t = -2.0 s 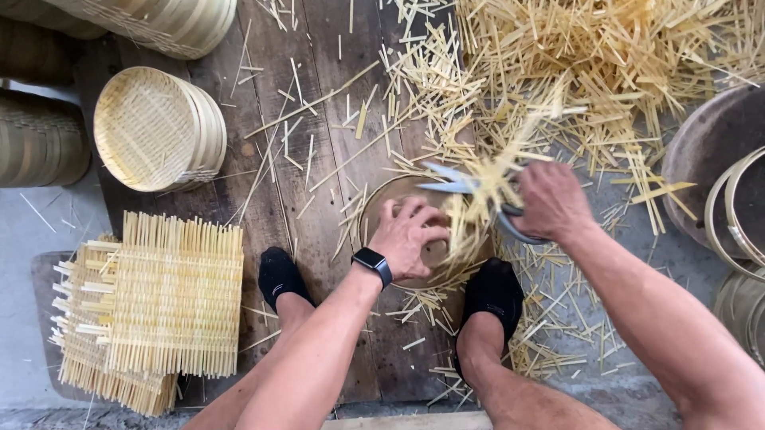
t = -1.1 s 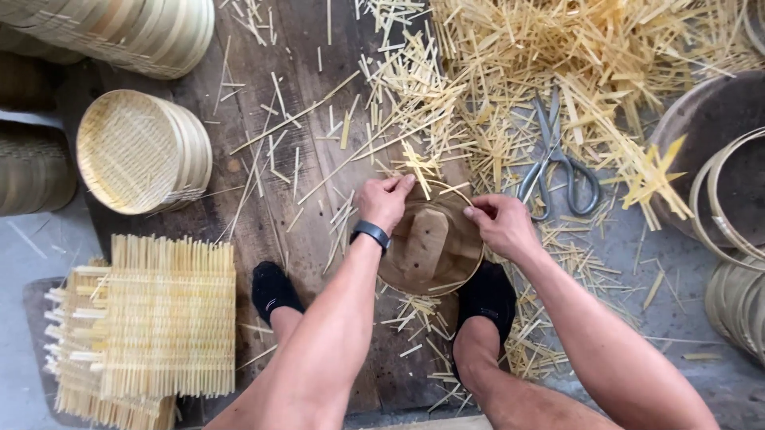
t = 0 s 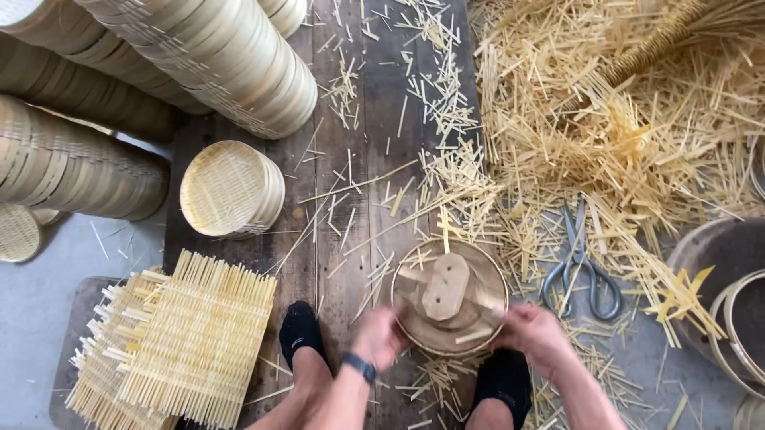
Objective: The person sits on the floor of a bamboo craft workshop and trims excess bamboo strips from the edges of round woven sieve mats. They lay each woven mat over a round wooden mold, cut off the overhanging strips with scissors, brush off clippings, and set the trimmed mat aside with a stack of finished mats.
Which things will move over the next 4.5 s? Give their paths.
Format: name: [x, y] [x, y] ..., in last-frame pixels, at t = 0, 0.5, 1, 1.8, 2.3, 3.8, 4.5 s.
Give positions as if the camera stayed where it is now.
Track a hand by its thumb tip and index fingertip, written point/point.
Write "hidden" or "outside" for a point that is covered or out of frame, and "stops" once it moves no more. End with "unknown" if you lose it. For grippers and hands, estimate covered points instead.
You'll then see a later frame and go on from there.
round wooden mold: [448, 296] [444, 290] [475, 307] [523, 314] [514, 323] [423, 275] hidden
round woven bamboo sieve: [448, 299] [437, 298] [450, 303] [424, 325] [332, 38] stops
woven bamboo mat: [201, 338] [201, 338] [201, 338] [201, 338] [201, 338] [59, 285] [421, 281]
thin bamboo hoop: [448, 296] [442, 293] [460, 292] [431, 322] [347, 38] hidden hidden
left hand: [401, 306]/[406, 305] [425, 326]/[427, 319] [433, 324]/[426, 298] [388, 319]/[383, 314] [416, 244]/[413, 248] [117, 333]/[106, 312] [368, 286]/[350, 263]
right hand: [499, 308]/[496, 307] [482, 316]/[481, 315] [474, 301]/[484, 288] [568, 312]/[539, 298] [559, 324]/[539, 307] [490, 290]/[481, 290] [472, 280]/[478, 270]

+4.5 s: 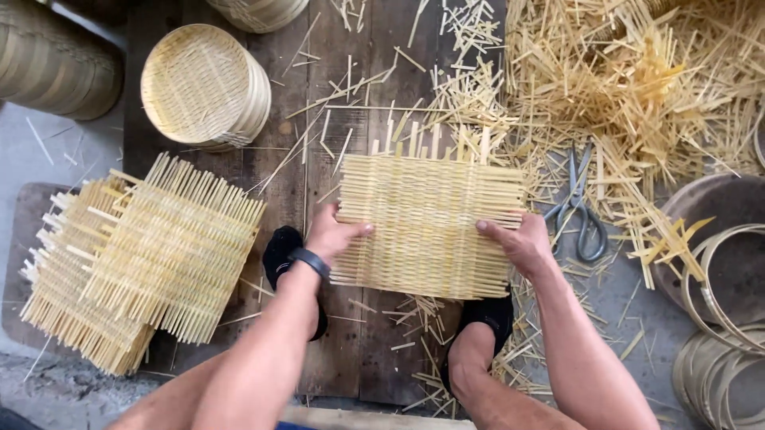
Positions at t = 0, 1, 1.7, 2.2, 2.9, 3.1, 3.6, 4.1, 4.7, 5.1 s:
woven bamboo mat: [428, 222] [431, 220] [431, 220] [431, 220] [431, 220] [431, 220] [431, 220] [431, 220] [431, 220] [453, 193]
thin bamboo hoop: hidden outside [549, 391] [498, 304] [425, 196] [424, 213] [428, 219] [430, 221] [432, 230] [451, 202]
left hand: [371, 223]/[352, 198] [347, 205]/[296, 177] [475, 204]/[486, 248] [417, 181]/[432, 225] [336, 162]/[356, 176] [355, 193]/[362, 188] [376, 214]/[371, 211] [378, 216]/[372, 211] [388, 209]/[381, 201] [438, 157]/[438, 152]
right hand: [480, 226]/[485, 216] outside [506, 280]/[509, 262] [485, 217]/[501, 204] [511, 193]/[497, 196] [487, 216]/[495, 206] [485, 217]/[494, 208] [486, 219]/[495, 209] [476, 223]/[486, 208] [408, 254]/[407, 222]

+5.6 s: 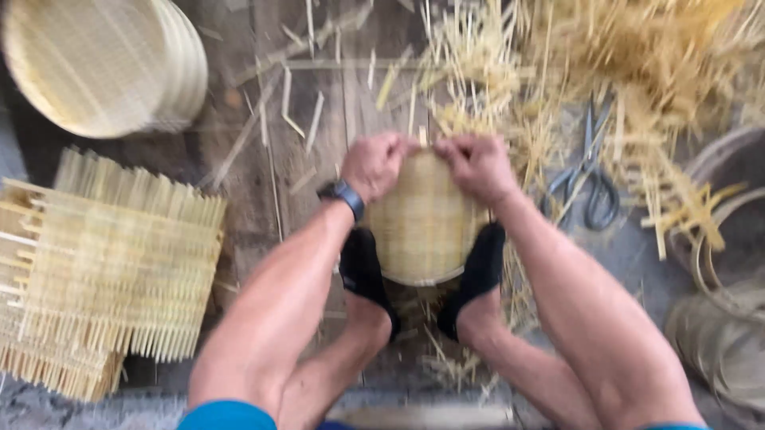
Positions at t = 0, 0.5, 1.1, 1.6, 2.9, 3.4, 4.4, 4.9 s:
metal scissors: [588, 171] [588, 171] [588, 171] [588, 171] [524, 203] [513, 193] [526, 193] [517, 193]
round wooden mold: hidden hidden hidden [428, 193] [443, 215] [449, 223] [443, 214] [439, 222]
woven bamboo mat: [424, 215] [416, 214] [412, 216] [439, 195] [452, 222] [455, 232] [443, 212] [434, 216]
thin bamboo hoop: [424, 216] [416, 215] [411, 213] [428, 193] [443, 218] [449, 224] [443, 215] [439, 222]
left hand: [412, 138]/[407, 148] [408, 143]/[398, 159] [383, 147]/[366, 164] [418, 256]/[422, 232] [447, 237]/[438, 172] [439, 251]/[468, 185] [469, 243]/[464, 199] [443, 266]/[460, 236]
right hand: [436, 144]/[433, 147] [452, 149]/[451, 171] [486, 152]/[486, 142] [572, 211]/[590, 201] [532, 211]/[549, 203] [522, 206]/[549, 194] [534, 200]/[548, 200] [522, 211]/[546, 194]

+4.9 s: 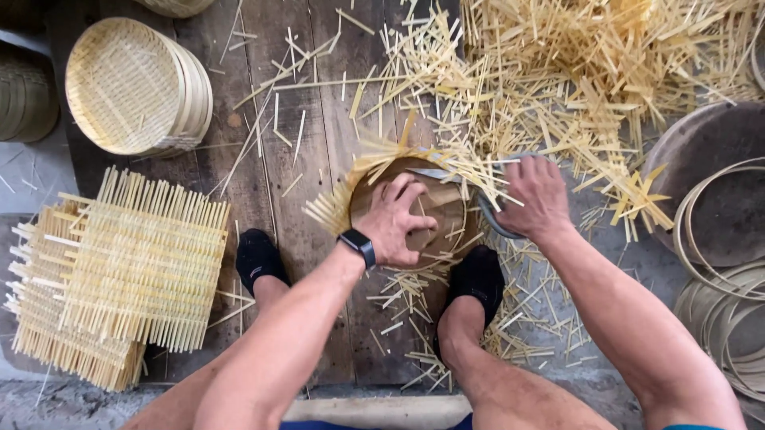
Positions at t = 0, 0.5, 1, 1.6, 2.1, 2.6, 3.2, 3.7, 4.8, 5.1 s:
metal scissors: [480, 179] [483, 187] [493, 186] [488, 193] [494, 184] [544, 163] [576, 174] stops
round wooden mold: [409, 211] [402, 208] [403, 211] [408, 212] [407, 212] [405, 219] [420, 224] [412, 228] [441, 222] [444, 227]
woven bamboo mat: [400, 205] [402, 202] [403, 204] [408, 212] [407, 212] [405, 219] [420, 224] [412, 228] [425, 203] [427, 200]
thin bamboo hoop: [409, 211] [402, 208] [403, 211] [408, 212] [407, 212] [405, 219] [420, 224] [412, 228] [427, 202] [430, 200]
left hand: [415, 253]/[430, 223] [415, 230]/[389, 174] [395, 236]/[417, 181] [436, 238]/[421, 200] [424, 265]/[426, 212] [419, 231]/[425, 185] [438, 172]/[426, 167] [364, 210]/[358, 209] [399, 242]/[390, 213] [403, 215]/[408, 191]
right hand: [500, 198]/[522, 179] [496, 207]/[521, 181] [500, 200]/[529, 191] [497, 194]/[515, 173] [526, 187]/[533, 187] [531, 183]/[542, 188] [463, 216]/[469, 220] [463, 234]/[472, 244] [448, 224]/[460, 202] [447, 234]/[463, 206]

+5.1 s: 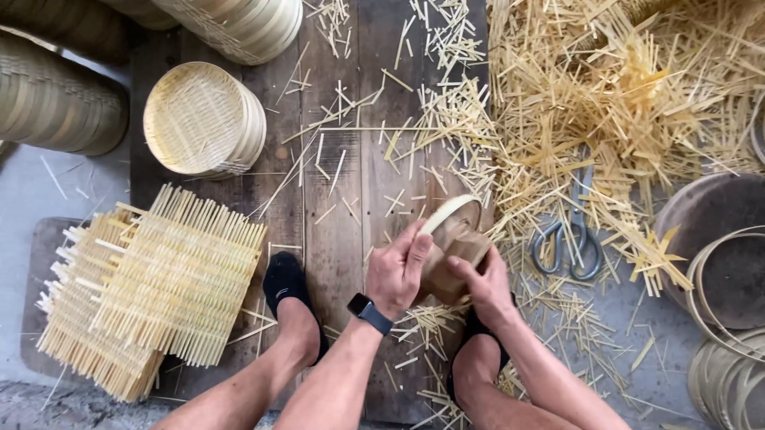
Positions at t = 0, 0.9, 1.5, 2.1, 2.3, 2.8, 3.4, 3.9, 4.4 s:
round wooden mold: [454, 254] [469, 266] [418, 226] [407, 226] hidden hidden hidden hidden hidden
woven bamboo mat: [179, 275] [179, 275] [174, 249] [238, 163] [409, 228] [431, 223] [415, 220] stops
thin bamboo hoop: hidden hidden hidden hidden hidden hidden outside [524, 306] [451, 325]
left hand: [418, 239]/[423, 221] [431, 242]/[425, 258] [235, 277]/[194, 245] [283, 277]/[268, 247] [391, 295]/[415, 276] [370, 226]/[369, 216] [354, 216]/[311, 188] [462, 235]/[464, 223] [389, 189]/[406, 240]
right hand: [455, 264]/[470, 242] [503, 268]/[486, 248] [459, 252]/[444, 252] [497, 224]/[470, 221] [479, 231]/[473, 228] [498, 237]/[502, 229] outside/[757, 313] [525, 220]/[534, 195] [412, 241]/[416, 225]

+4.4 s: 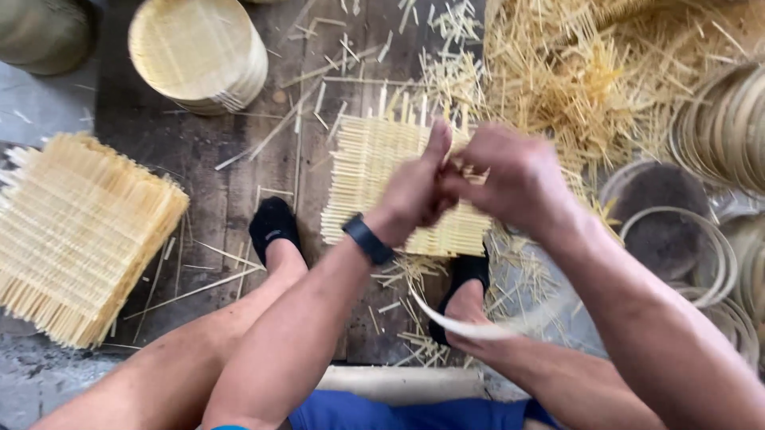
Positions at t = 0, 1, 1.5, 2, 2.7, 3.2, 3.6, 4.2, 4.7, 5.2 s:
metal scissors: [539, 188] [539, 188] [539, 188] [539, 188] [539, 188] [539, 188] [539, 188] [539, 188] [517, 194] [524, 244]
round wooden mold: hidden hidden hidden hidden hidden hidden hidden [448, 154] [421, 188] [424, 202]
woven bamboo mat: [404, 185] [404, 185] [404, 185] [404, 185] [404, 185] [422, 185] [408, 205] [455, 141] [434, 181] [438, 197]
thin bamboo hoop: [490, 257] [406, 188] [409, 189] [407, 190] [407, 200] [416, 198] [408, 209] [453, 148] [430, 183] [433, 196]
left hand: [432, 130]/[440, 183] [352, 175]/[351, 165] [356, 185]/[350, 179] [353, 190]/[347, 184] [375, 173]/[365, 162] [400, 152]/[405, 145] [399, 149]/[393, 159] [435, 169]/[429, 149] [453, 198]/[407, 155] [433, 237]/[461, 173]
right hand: [455, 180]/[459, 164] [463, 185]/[469, 177] [462, 188]/[467, 181] [462, 183]/[468, 176] [414, 217]/[430, 181] [395, 226]/[389, 193] [422, 152]/[418, 161] [572, 208]/[572, 207] [509, 218]/[524, 210] [506, 244]/[517, 256]

